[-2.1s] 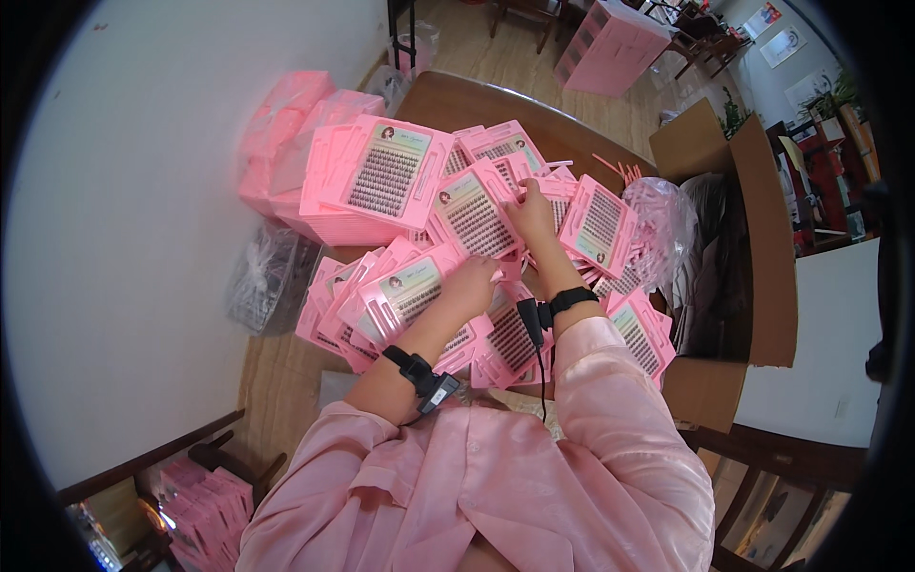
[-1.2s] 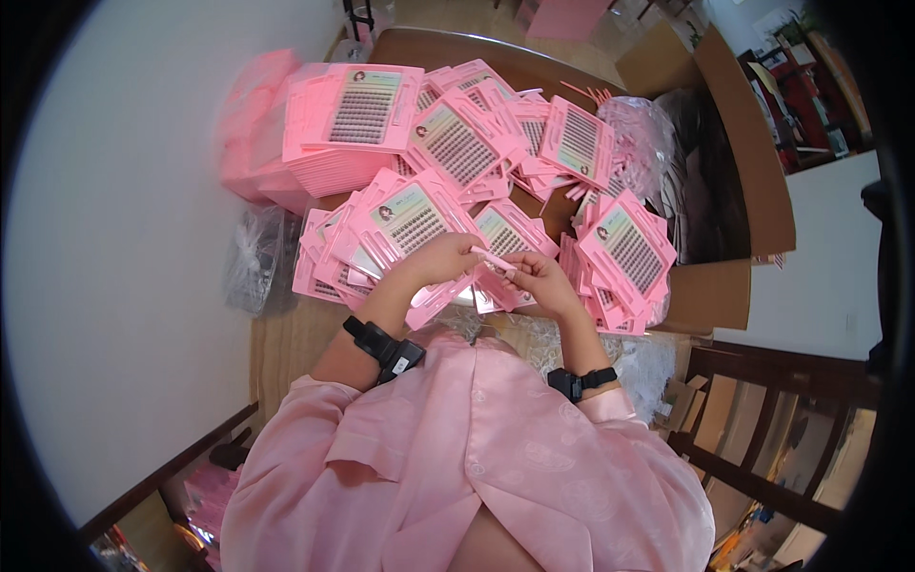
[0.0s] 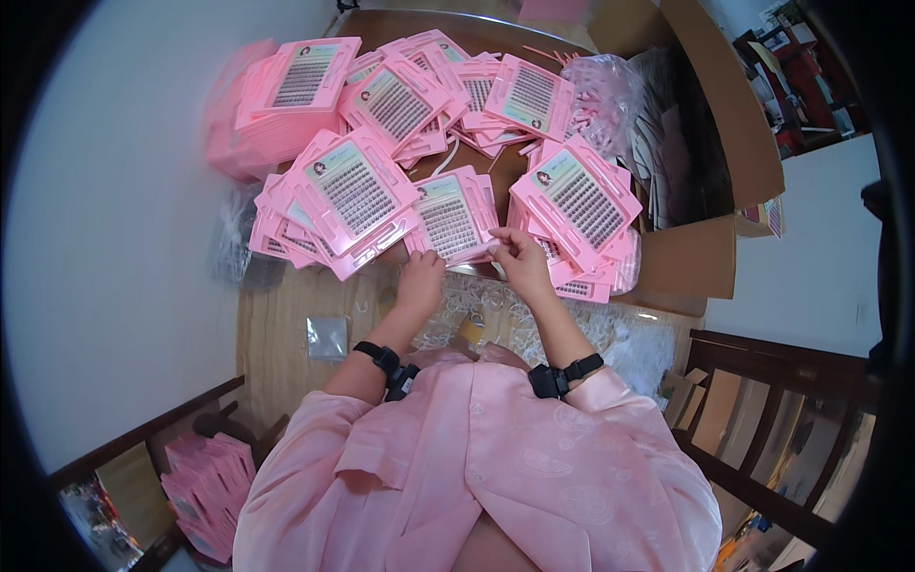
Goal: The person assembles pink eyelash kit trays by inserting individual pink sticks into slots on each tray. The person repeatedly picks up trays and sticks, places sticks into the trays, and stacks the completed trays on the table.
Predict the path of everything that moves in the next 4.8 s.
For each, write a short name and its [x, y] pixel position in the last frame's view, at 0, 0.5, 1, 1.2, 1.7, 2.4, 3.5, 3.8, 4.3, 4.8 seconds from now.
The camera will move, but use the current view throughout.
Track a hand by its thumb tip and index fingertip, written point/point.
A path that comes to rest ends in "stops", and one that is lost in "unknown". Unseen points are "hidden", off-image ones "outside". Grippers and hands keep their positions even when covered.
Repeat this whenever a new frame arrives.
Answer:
pale pink tube: [486, 246] [485, 228] [484, 212] [486, 217] hidden hidden hidden hidden hidden hidden
flat dark red case: hidden hidden hidden hidden hidden hidden [757, 209] [757, 209] [728, 170] [731, 175]
left hand: [435, 277]/[441, 267] [458, 270]/[450, 253] [430, 264]/[423, 253] [434, 251]/[433, 243] [397, 206]/[396, 198] [322, 194]/[313, 167] [581, 320]/[588, 299] [734, 303]/[743, 264] [731, 190]/[730, 158] [734, 191]/[730, 156]
right hand: [493, 250]/[489, 238] [478, 243]/[476, 235] [486, 227]/[491, 224] [484, 228]/[494, 216] [484, 240]/[493, 222] [471, 173]/[481, 174] [616, 426]/[612, 422] [655, 428]/[651, 423] [728, 351]/[722, 348] [759, 198]/[739, 209]

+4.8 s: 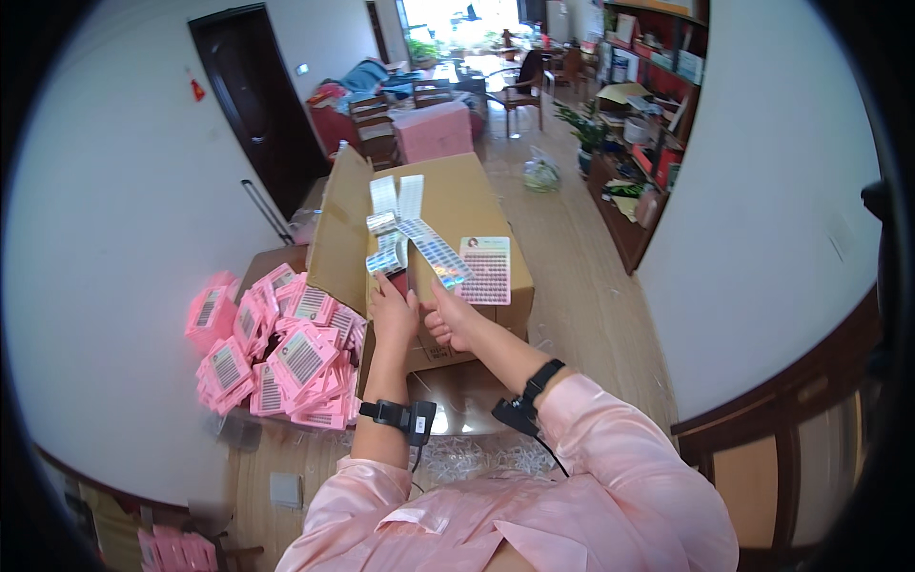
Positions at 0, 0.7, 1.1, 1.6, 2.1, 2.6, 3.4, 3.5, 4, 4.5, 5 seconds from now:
pink eyelash tray: hidden hidden hidden hidden hidden hidden [279, 256] [279, 256] [278, 286] [287, 253] [291, 258]
pink eyelash tray: hidden hidden hidden hidden hidden hidden [255, 293] [255, 293] [255, 293] [258, 298] [257, 273]
flat dark red case: [397, 283] [378, 301] [397, 294] [399, 298] hidden hidden hidden hidden hidden hidden hidden
left hand: [411, 295]/[375, 272] [392, 305]/[355, 283] [409, 316]/[372, 288] [413, 306]/[382, 296] [494, 169]/[481, 165] [437, 136]/[429, 134] [346, 209]/[345, 215] [330, 224]/[330, 228] [293, 290]/[294, 295] [317, 251]/[316, 256] [309, 266]/[310, 269]
right hand: [433, 283]/[414, 308] [396, 256]/[402, 272] [443, 169]/[445, 172] [526, 145]/[530, 144] [479, 151]/[483, 149] [505, 123]/[509, 122] [330, 180]/[331, 178] [325, 190]/[326, 188] [272, 246]/[276, 250] [263, 299]/[265, 304] [248, 275]/[245, 278]

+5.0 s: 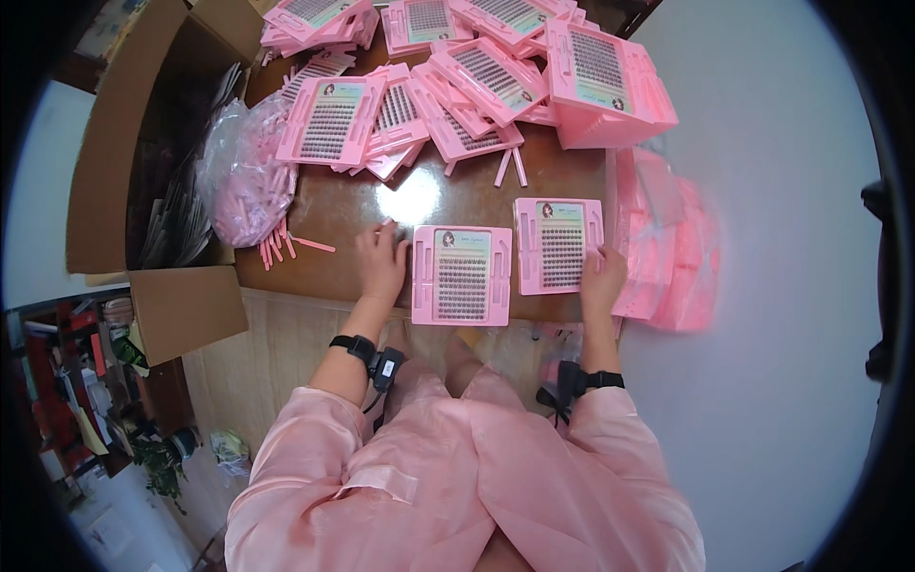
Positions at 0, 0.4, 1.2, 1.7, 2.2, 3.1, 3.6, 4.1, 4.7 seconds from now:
pale pink tube: [380, 225] [380, 232] [438, 261] [447, 298] [444, 294] [443, 293] [441, 283] [461, 271] [577, 295]
pale pink tube: [519, 167] [526, 165] [470, 293] [505, 275] [497, 270] [507, 280] [502, 269] [496, 268] hidden
left hand: [402, 240]/[393, 227] [371, 243]/[370, 236] [447, 268]/[451, 254] [437, 326]/[438, 292] [431, 320]/[434, 288] [437, 322]/[436, 286] [439, 313]/[436, 276] [460, 287]/[448, 270] [553, 290]/[562, 265]
right hand: [593, 254]/[601, 249] [527, 178]/[536, 176] [481, 308]/[485, 295] [521, 260]/[521, 253] [502, 253]/[499, 246] [528, 267]/[527, 262] [507, 253]/[502, 245] [498, 268]/[499, 253] [583, 302]/[579, 290]

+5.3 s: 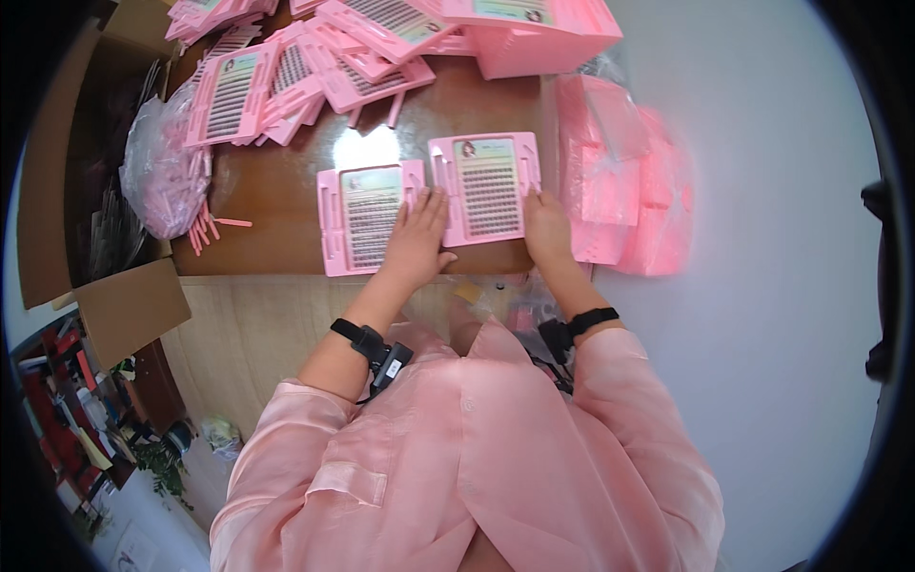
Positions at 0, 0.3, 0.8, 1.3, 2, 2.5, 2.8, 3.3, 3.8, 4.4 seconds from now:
pink eyelash tray: [372, 74] [372, 74] [367, 71] [303, 158] [284, 232] [275, 240] stops
pink eyelash tray: [233, 94] [233, 94] [233, 94] [233, 94] [233, 94] [233, 94] [233, 94] [233, 94] [234, 95] [240, 123]
pale pink tube: [395, 109] [395, 109] [406, 139] [331, 149] [301, 235] [308, 247] [308, 247] hidden hidden hidden
pale pink tube: [353, 116] [353, 116] [353, 116] [353, 116] [353, 116] [353, 116] [353, 116] [353, 116] [360, 116] [273, 137]
left hand: [450, 257]/[445, 197] [369, 180]/[359, 158] [352, 91]/[366, 91] [287, 219]/[296, 201] [258, 267]/[252, 246] [298, 291]/[267, 237] [319, 290]/[317, 248] [316, 286]/[315, 247] [254, 122]/[265, 134] [252, 166]/[260, 151]
right hand: [528, 203]/[531, 197] [448, 147]/[460, 148] [437, 163]/[446, 166] [381, 137]/[380, 129] [317, 203]/[320, 200] [331, 219]/[346, 216] [323, 221]/[343, 215] [352, 137]/[371, 137] [382, 136]/[378, 145] [303, 149]/[297, 166]

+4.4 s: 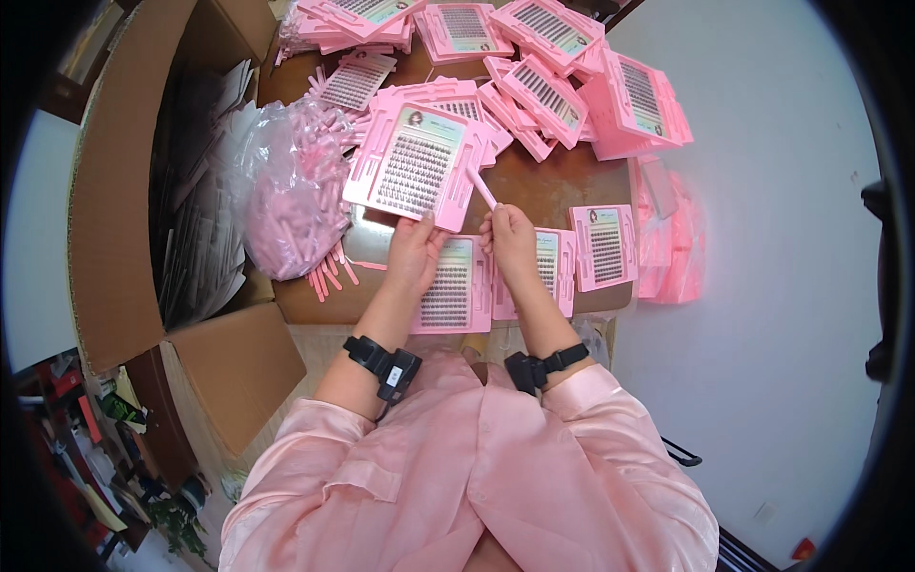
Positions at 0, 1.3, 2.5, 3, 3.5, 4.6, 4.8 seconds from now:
pink eyelash tray: [417, 163] [323, 300] [428, 240] [426, 191] [437, 127] stops
pink tweezers: [367, 265] hidden [479, 254] [476, 199] [475, 141] stops
pink tweezers: hidden hidden hidden hidden hidden [464, 279] [489, 289]
left hand: [430, 211]/[433, 197] [360, 348]/[352, 328] [458, 301]/[454, 274] [449, 274]/[441, 250] [349, 263]/[340, 271] [416, 294]/[397, 277] [420, 292]/[391, 266]
right hand: [497, 205]/[485, 219] [380, 254]/[382, 253] [483, 242]/[481, 246] [484, 199]/[477, 194] [415, 209]/[418, 208] [463, 256]/[461, 256] [487, 271]/[491, 277]

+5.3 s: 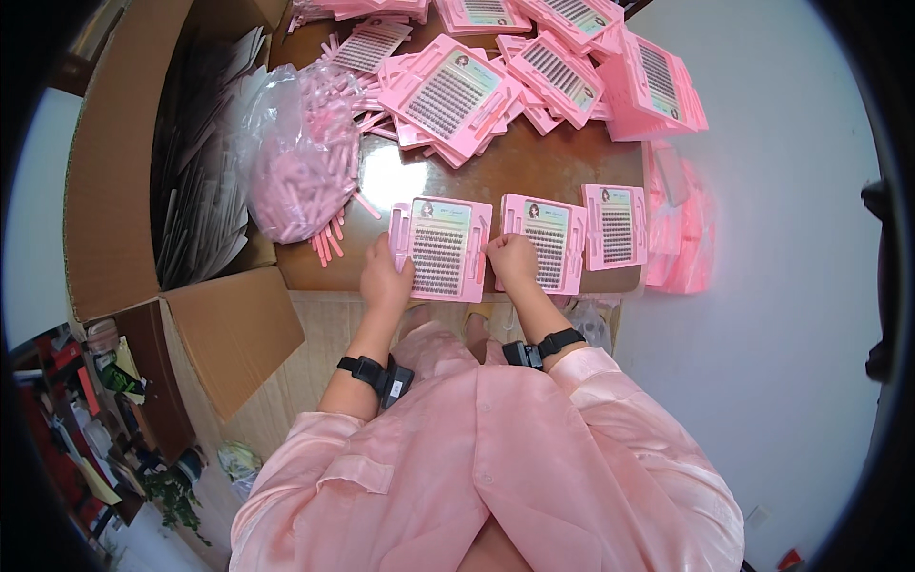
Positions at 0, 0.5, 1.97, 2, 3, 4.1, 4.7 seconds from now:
pink tweezers: hidden hidden [404, 232] [419, 237] [558, 253] hidden hidden
pink tweezers: hidden hidden [384, 223] [384, 223] [384, 223] [391, 227] [621, 235]
left hand: [408, 259]/[387, 233] [406, 260]/[385, 234] [396, 254]/[397, 262] [412, 259]/[414, 268] [528, 277]/[512, 219] [377, 198]/[374, 209] [601, 251]/[606, 256]
right hand: [484, 246]/[494, 251] [481, 256]/[496, 258] [460, 257]/[464, 260] [454, 253]/[455, 257] [558, 257]/[564, 263] [519, 241]/[528, 249] [619, 233]/[611, 228]

